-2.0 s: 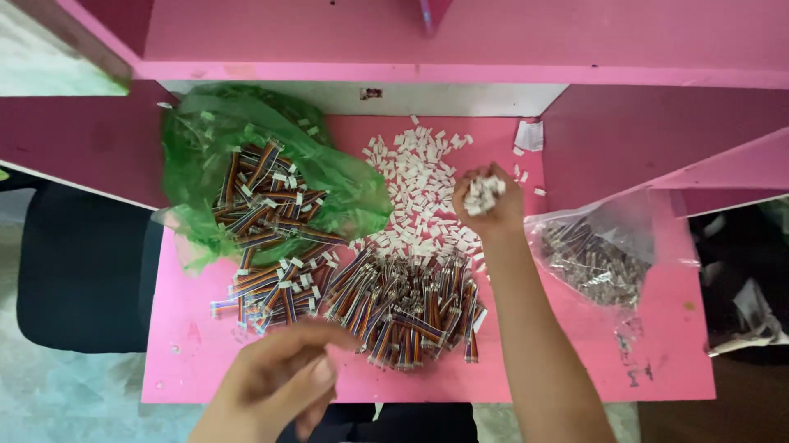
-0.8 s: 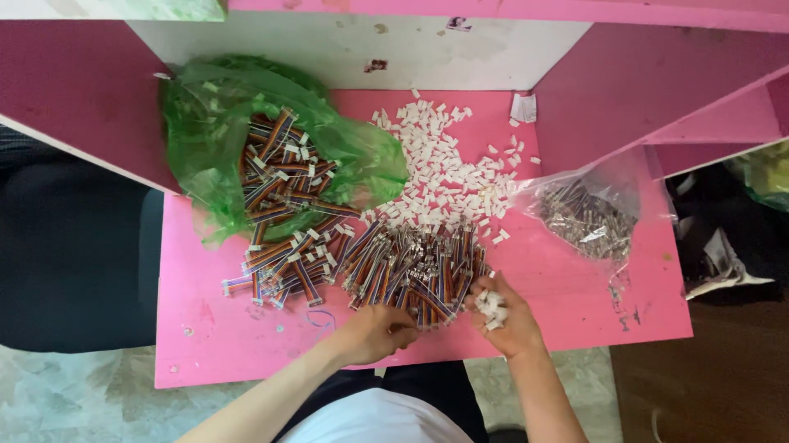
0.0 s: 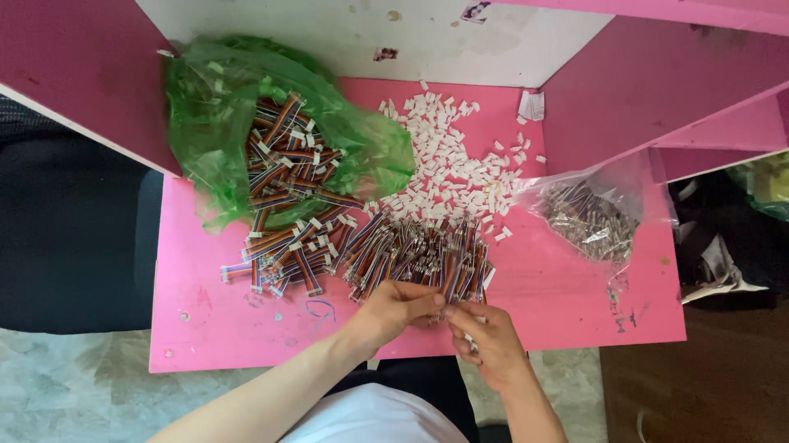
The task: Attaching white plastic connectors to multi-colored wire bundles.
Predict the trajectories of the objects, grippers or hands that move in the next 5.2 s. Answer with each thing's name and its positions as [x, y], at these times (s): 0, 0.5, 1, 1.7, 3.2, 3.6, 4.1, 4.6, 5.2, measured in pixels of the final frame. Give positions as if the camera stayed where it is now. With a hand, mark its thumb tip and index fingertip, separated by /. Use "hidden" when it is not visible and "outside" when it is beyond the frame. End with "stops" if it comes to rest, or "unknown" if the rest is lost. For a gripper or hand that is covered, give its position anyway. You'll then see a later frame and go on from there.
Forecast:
handful of white plastic connectors: [473, 342] [456, 328] [457, 313] [443, 316] [462, 322] [458, 319] [459, 317] [458, 318] [450, 310]
multi-colored ribbon wire: [438, 308] [419, 296] [399, 324] [398, 294] [393, 306] [388, 305] [388, 302] [402, 295] [398, 289]
left hand: [437, 300]/[446, 306] [426, 268]/[439, 271] [424, 302]/[436, 307] [406, 293]/[415, 300] [409, 302]/[405, 319] [410, 299]/[405, 317] [410, 299]/[404, 317] [408, 299]/[399, 311] [400, 293]/[397, 306]
right hand: [452, 313]/[446, 317] [425, 326]/[424, 332] [432, 281]/[421, 280] [421, 276]/[411, 277] [440, 290]/[425, 287] [438, 291]/[424, 288] [434, 289]/[422, 288] [430, 290]/[420, 284] [422, 287]/[417, 282]

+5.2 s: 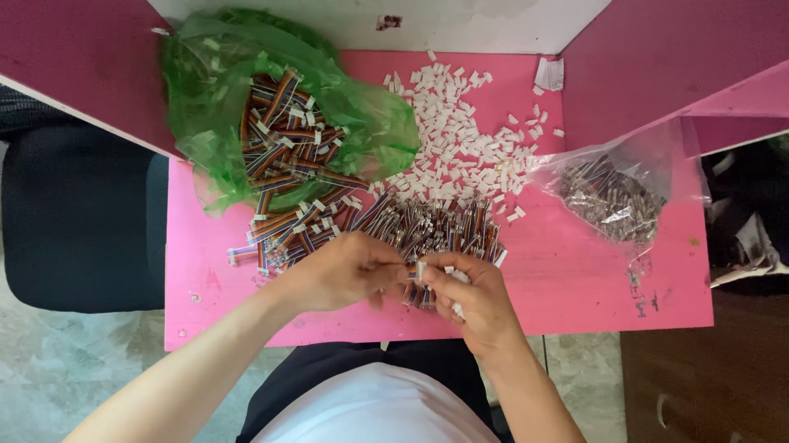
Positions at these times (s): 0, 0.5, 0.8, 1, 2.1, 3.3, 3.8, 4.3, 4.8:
handful of white plastic connectors: [459, 295] [447, 295] [443, 288] [445, 300] hidden [445, 303] [451, 339] [434, 325] hidden
left hand: [404, 278]/[402, 291] [397, 282]/[395, 280] [398, 279]/[392, 282] [397, 282]/[390, 287] [410, 246]/[436, 247] [448, 259]/[470, 278] [447, 291]/[473, 313] [426, 284]/[453, 302] [512, 286]/[510, 293]
right hand: [429, 272]/[425, 266] [421, 275]/[416, 269] [415, 280]/[412, 274] [420, 277]/[415, 272] [446, 259]/[440, 251] unknown

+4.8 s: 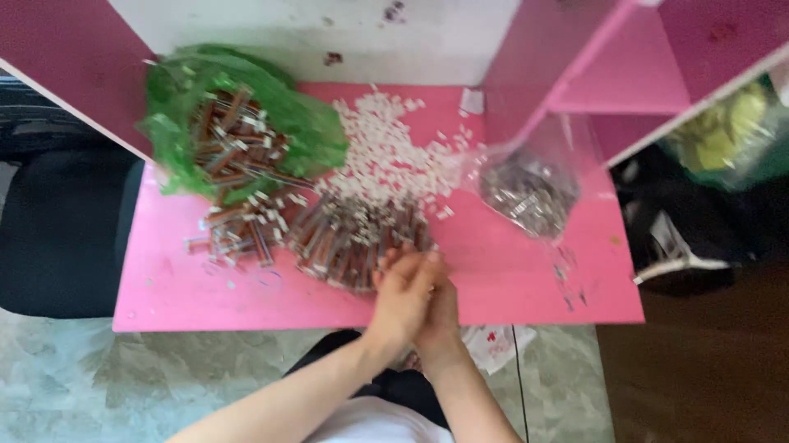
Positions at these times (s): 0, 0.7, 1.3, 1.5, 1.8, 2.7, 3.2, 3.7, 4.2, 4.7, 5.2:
handful of white plastic connectors: hidden hidden hidden hidden [417, 270] [411, 250] [414, 254] [406, 259] [410, 261] [417, 276] [416, 272]
multi-colored ribbon wire: hidden hidden [429, 233] [414, 212] [383, 229] [359, 260] [363, 234] [375, 237] [358, 242] [349, 261] [338, 257]
small white plastic connector: hidden hidden hidden hidden hidden hidden [388, 232] [383, 230] [388, 244] [388, 255] [387, 254]
left hand: [432, 259]/[437, 271] [360, 211]/[379, 226] [409, 237]/[422, 243] [401, 226]/[416, 229] [380, 200]/[397, 208] [376, 231]/[383, 248] [365, 230]/[376, 241] [363, 230]/[374, 237] [363, 239]/[376, 247] [360, 246]/[367, 257] [354, 245]/[357, 259]
right hand: [431, 256]/[407, 247] [449, 273]/[458, 279] [431, 261]/[430, 265] [403, 252]/[402, 259] [392, 265]/[391, 267] [395, 219]/[383, 225] [408, 227]/[383, 218] [396, 231]/[385, 233] [406, 230]/[390, 230] [399, 256]/[387, 248] [399, 254]/[386, 247]

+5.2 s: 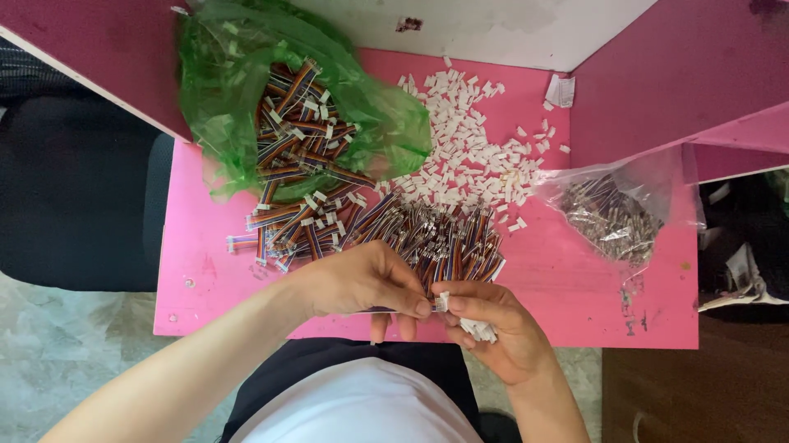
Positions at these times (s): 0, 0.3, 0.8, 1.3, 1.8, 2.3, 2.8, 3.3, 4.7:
multi-colored ribbon wire: [392, 309] [390, 308] [387, 305] [389, 306] [389, 311] [389, 309] [428, 283] [408, 302] [396, 305]
small white plastic connector: [443, 302] [444, 301] [441, 298] [441, 298] [445, 305] [445, 300] [447, 277] [445, 286] [442, 296]
left hand: [422, 311]/[421, 322] [425, 311]/[422, 322] [425, 303]/[420, 317] [426, 307]/[422, 318] [425, 309]/[425, 321] [428, 307]/[424, 316] [436, 287]/[441, 294] [429, 294]/[439, 301] [427, 302]/[425, 314]
right hand: [459, 305]/[441, 290] [461, 303]/[444, 289] [457, 302]/[443, 287] [455, 303]/[442, 289] [458, 306]/[440, 296] [458, 299]/[444, 282] [455, 281]/[449, 279] [464, 289]/[448, 273] [455, 301]/[443, 286]

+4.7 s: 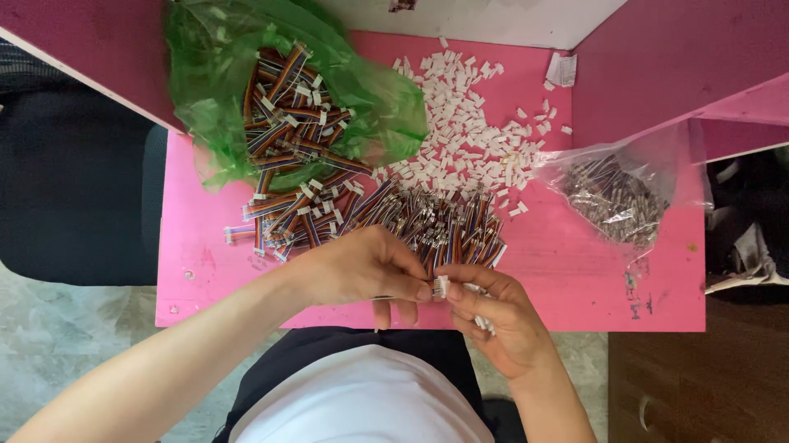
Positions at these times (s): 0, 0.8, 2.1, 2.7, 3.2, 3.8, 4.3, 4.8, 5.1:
handful of white plastic connectors: [483, 320] [479, 318] [482, 320] [484, 312] [485, 313] [479, 309] [470, 294] [464, 302] [464, 300]
multi-colored ribbon wire: [394, 297] [392, 296] [396, 299] [385, 299] [400, 297] [406, 294] [412, 282] [405, 276] [406, 274]
left hand: [425, 293]/[423, 305] [424, 294]/[418, 305] [423, 301]/[412, 309] [422, 299]/[415, 307] [428, 301]/[423, 309] [422, 297]/[412, 305] [420, 292]/[405, 303] [409, 287]/[404, 300] [410, 286]/[407, 296]
right hand: [455, 292]/[442, 276] [454, 292]/[443, 278] [452, 298]/[442, 284] [454, 299]/[446, 288] [455, 299]/[446, 288] [445, 299]/[441, 288] [434, 291]/[432, 283] stops

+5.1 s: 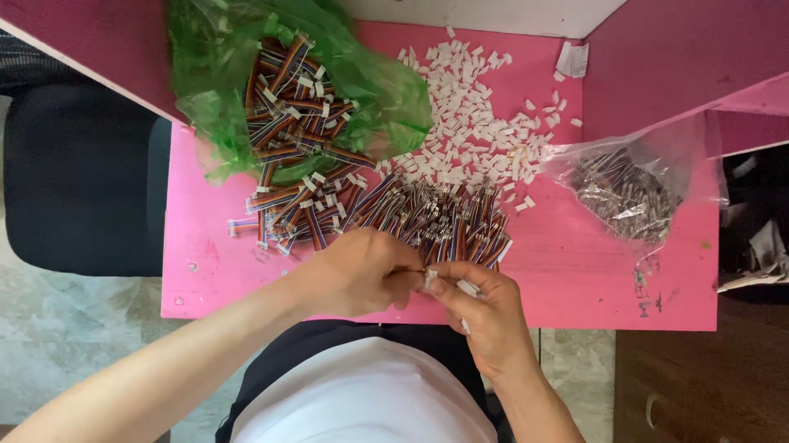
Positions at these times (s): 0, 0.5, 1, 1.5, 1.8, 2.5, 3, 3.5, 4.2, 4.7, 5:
handful of white plastic connectors: [467, 299] [465, 294] [468, 305] [463, 301] [460, 302] [452, 292] [448, 301] [515, 293] [471, 320] [502, 308] hidden
multi-colored ribbon wire: [408, 272] [404, 277] [401, 275] [402, 277] [398, 268] [401, 270] [404, 268] [308, 203] hidden hidden hidden
multi-colored ribbon wire: hidden hidden hidden hidden hidden hidden hidden hidden [450, 249] [428, 286] [433, 306]
left hand: [411, 285]/[409, 294] [402, 288]/[399, 298] [406, 286]/[398, 292] [404, 281]/[403, 298] [404, 279]/[398, 294] [403, 281]/[396, 292] [406, 274]/[396, 277] [339, 230]/[340, 211] [436, 285]/[436, 270] [441, 269]/[455, 277] [457, 290]/[465, 308]
right hand: [434, 286]/[430, 277] [431, 292]/[427, 281] [435, 289]/[430, 280] [436, 284]/[430, 275] [433, 283]/[429, 274] [421, 282]/[418, 274] [423, 279]/[420, 269] [520, 251]/[493, 261] [451, 288]/[444, 292] [473, 278]/[457, 278] [462, 258]/[446, 263]

